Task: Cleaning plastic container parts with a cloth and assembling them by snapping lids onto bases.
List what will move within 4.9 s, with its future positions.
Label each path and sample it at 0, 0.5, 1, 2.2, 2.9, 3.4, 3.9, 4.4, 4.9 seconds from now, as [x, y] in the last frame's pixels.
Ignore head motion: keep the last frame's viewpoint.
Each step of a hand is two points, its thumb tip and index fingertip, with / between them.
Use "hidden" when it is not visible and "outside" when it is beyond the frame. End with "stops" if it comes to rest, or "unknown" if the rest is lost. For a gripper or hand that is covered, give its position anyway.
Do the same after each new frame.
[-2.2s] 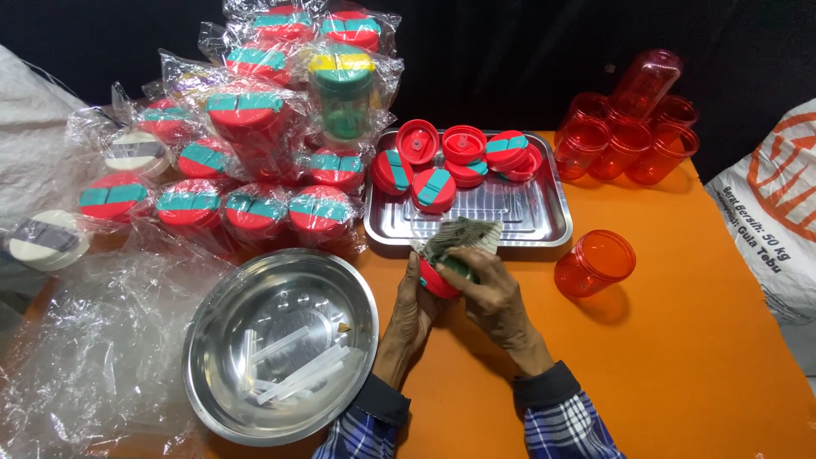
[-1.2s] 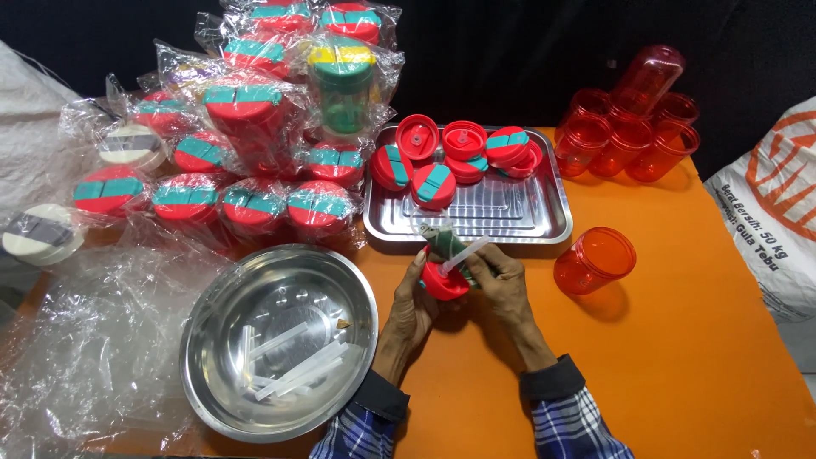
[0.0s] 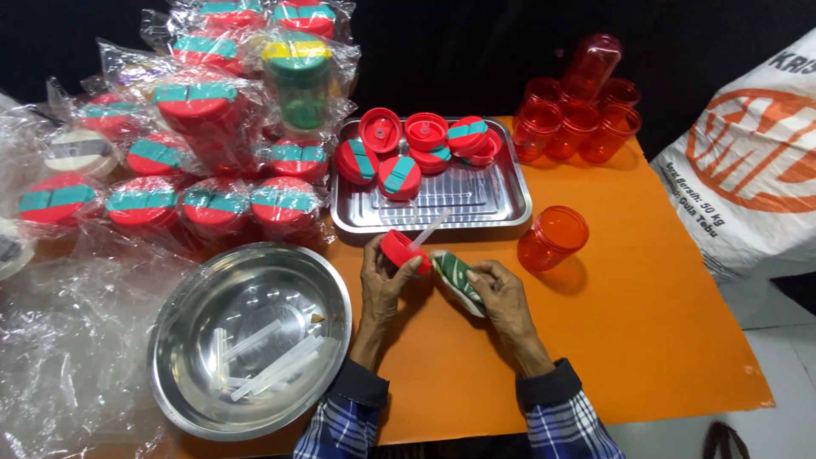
red lid with teal flap and straw: [404, 252] [402, 254] [394, 259] [428, 250] [423, 246] [421, 249] [417, 252] [412, 255] [411, 249]
translucent red cup: [552, 238] [552, 238] [532, 242] hidden [423, 276] [415, 278] hidden hidden hidden
green and white patterned cloth: [459, 282] [523, 321] stops
left hand: [419, 259]/[388, 233] [413, 260]/[393, 236] [400, 265]/[376, 242] [449, 279]/[419, 217] [456, 279]/[390, 223] [449, 276]/[397, 234] [447, 274]/[398, 236] [442, 277]/[394, 238] [441, 276]/[398, 237]
right hand: [467, 273]/[467, 267] [554, 280]/[585, 268] [511, 255]/[559, 207] [405, 288]/[439, 241] [419, 281]/[438, 243] [453, 309]/[470, 250] [444, 277]/[395, 237] [419, 303]/[384, 211] [386, 266]/[434, 223]

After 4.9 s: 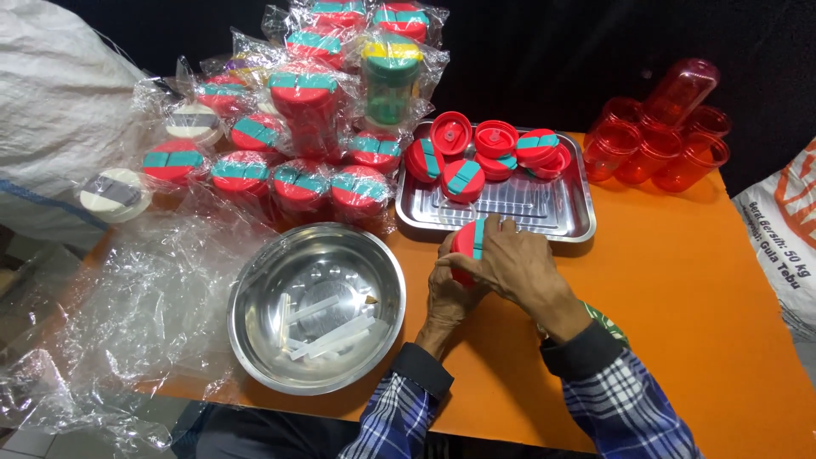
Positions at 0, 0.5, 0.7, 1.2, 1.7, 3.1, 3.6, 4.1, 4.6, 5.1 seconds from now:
translucent red cup: hidden hidden hidden hidden hidden [476, 273] [454, 273] stops
left hand: [496, 276]/[459, 232] [495, 281]/[446, 230] [496, 281]/[454, 233] [496, 281]/[450, 230] [495, 283]/[448, 231] [481, 284]/[446, 233] [451, 373]/[434, 323] [199, 415]/[219, 384] [129, 307]/[83, 297] [53, 306]/[48, 311]
right hand: [448, 256]/[498, 224] [472, 279]/[466, 220] [473, 258]/[493, 232] [481, 285]/[454, 229] [466, 290]/[461, 209] [460, 275]/[499, 239] [460, 314]/[501, 276] unknown

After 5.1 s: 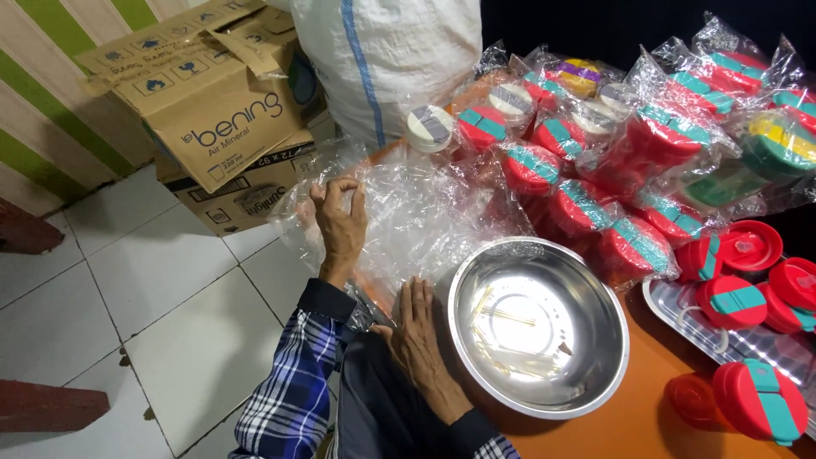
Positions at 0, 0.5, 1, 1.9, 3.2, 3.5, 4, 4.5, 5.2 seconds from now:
clear plastic bag: [389, 217] [390, 160] [354, 128] [378, 184] [358, 197] [346, 180] [332, 132] [356, 49] [451, 102]
left hand: [361, 187]/[358, 189] [357, 146]/[352, 144] [328, 133]/[323, 152] [381, 189]/[355, 183] [338, 170]/[331, 166] [311, 161]/[294, 159] [291, 124]/[305, 122] [315, 43]/[301, 34] [392, 71]/[392, 75]
right hand: [371, 328]/[406, 283] [371, 325]/[403, 286] [372, 326]/[405, 285] [377, 325]/[404, 285] [369, 315]/[397, 274] [380, 307]/[389, 273] [387, 308]/[391, 275] [370, 318]/[407, 273] [378, 343]/[392, 308]

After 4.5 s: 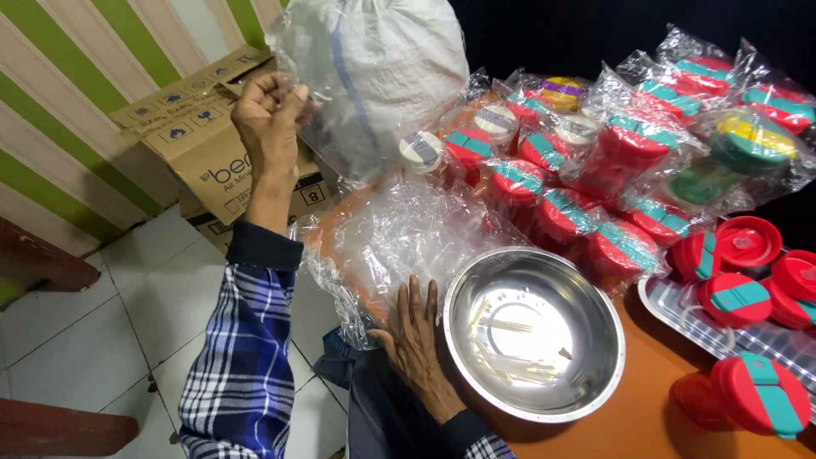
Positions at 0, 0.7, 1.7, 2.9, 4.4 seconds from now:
clear plastic bag: [338, 89] [420, 126] [660, 365] outside outside
left hand: [304, 87]/[292, 81] [367, 105]/[368, 108] [626, 312]/[622, 295] [714, 440]/[700, 435] outside
right hand: [371, 330]/[403, 286] [377, 352]/[386, 317] [764, 456]/[758, 449] outside outside

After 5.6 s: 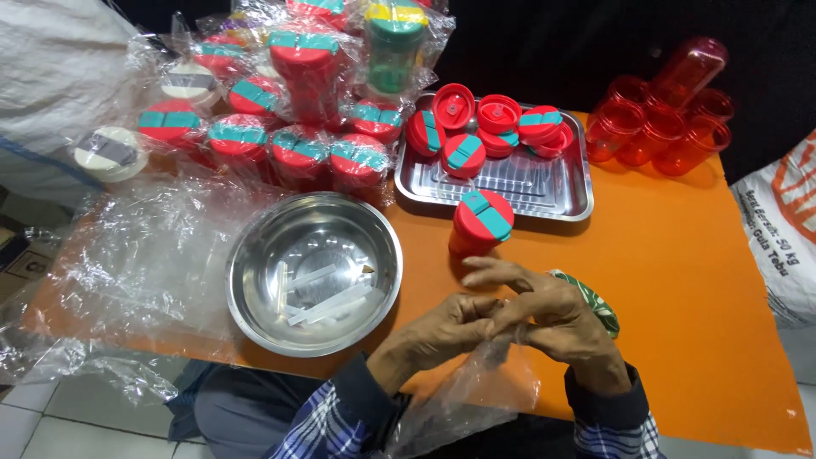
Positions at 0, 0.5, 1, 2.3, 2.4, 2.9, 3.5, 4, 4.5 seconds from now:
red lid with teal flap and straw: [485, 214] [485, 214] [485, 214] [485, 214] [485, 214] [495, 209] [519, 219] [514, 217] [507, 216]
translucent red cup: [468, 238] [468, 238] [468, 238] [468, 238] [468, 238] [473, 237] [485, 255] [484, 256] [477, 258]
clear plastic bag: [469, 382] [451, 348] [455, 352] [438, 360] [439, 360] [441, 344] [449, 345] [439, 333] [450, 334]
left hand: [510, 317]/[506, 330] [436, 282]/[455, 260] [459, 304]/[450, 291] [453, 321]/[445, 314] [451, 316]/[448, 313] [460, 298]/[452, 297] [475, 299]/[473, 301] [478, 291]/[455, 252] [481, 297]/[422, 209]
right hand: [492, 330]/[484, 322] [520, 268]/[523, 274] [485, 282]/[481, 286] [501, 255]/[522, 241] [488, 244]/[528, 199] [468, 222]/[509, 181] [497, 245]/[523, 184] [494, 237]/[508, 194] [490, 234]/[500, 196]

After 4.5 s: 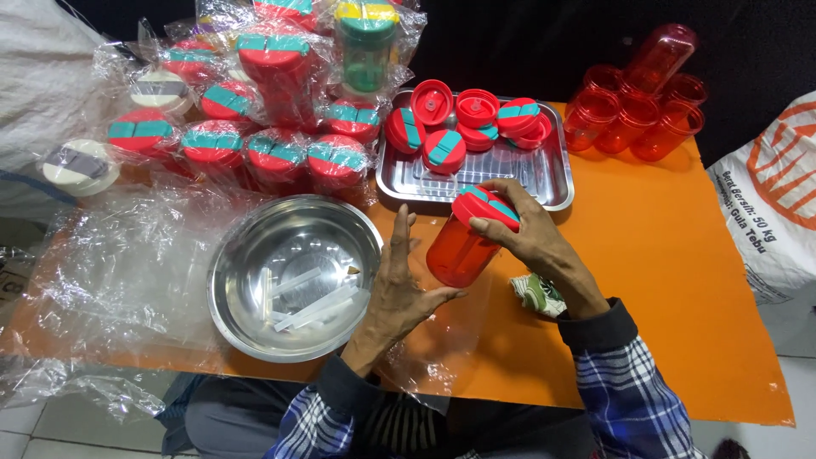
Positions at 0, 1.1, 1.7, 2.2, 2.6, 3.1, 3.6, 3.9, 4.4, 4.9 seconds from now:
red lid with teal flap and straw: [487, 209] [464, 237] [463, 236] [481, 223] [467, 244] [466, 256] [459, 277] stops
translucent red cup: [460, 252] [438, 265] [440, 264] [448, 263] [445, 282] [445, 285] hidden hidden hidden hidden
clear plastic bag: [436, 329] [444, 314] [448, 299] [447, 289] [442, 293] [442, 287] [455, 303] stops
left hand: [466, 290]/[402, 206] [482, 272]/[406, 205] [476, 282]/[424, 199] [471, 308]/[438, 226] [466, 289]/[424, 211] [467, 301]/[436, 225] [475, 323]/[442, 229] [473, 315]/[456, 245] stops
right hand: [471, 228]/[479, 189] [443, 273]/[457, 199] [451, 267]/[461, 199] [467, 249]/[476, 192] [447, 278]/[455, 208] [495, 233]/[474, 237] [470, 253]/[466, 257] [476, 254]/[474, 266] [492, 270]/[490, 281] [493, 267]/[492, 275]

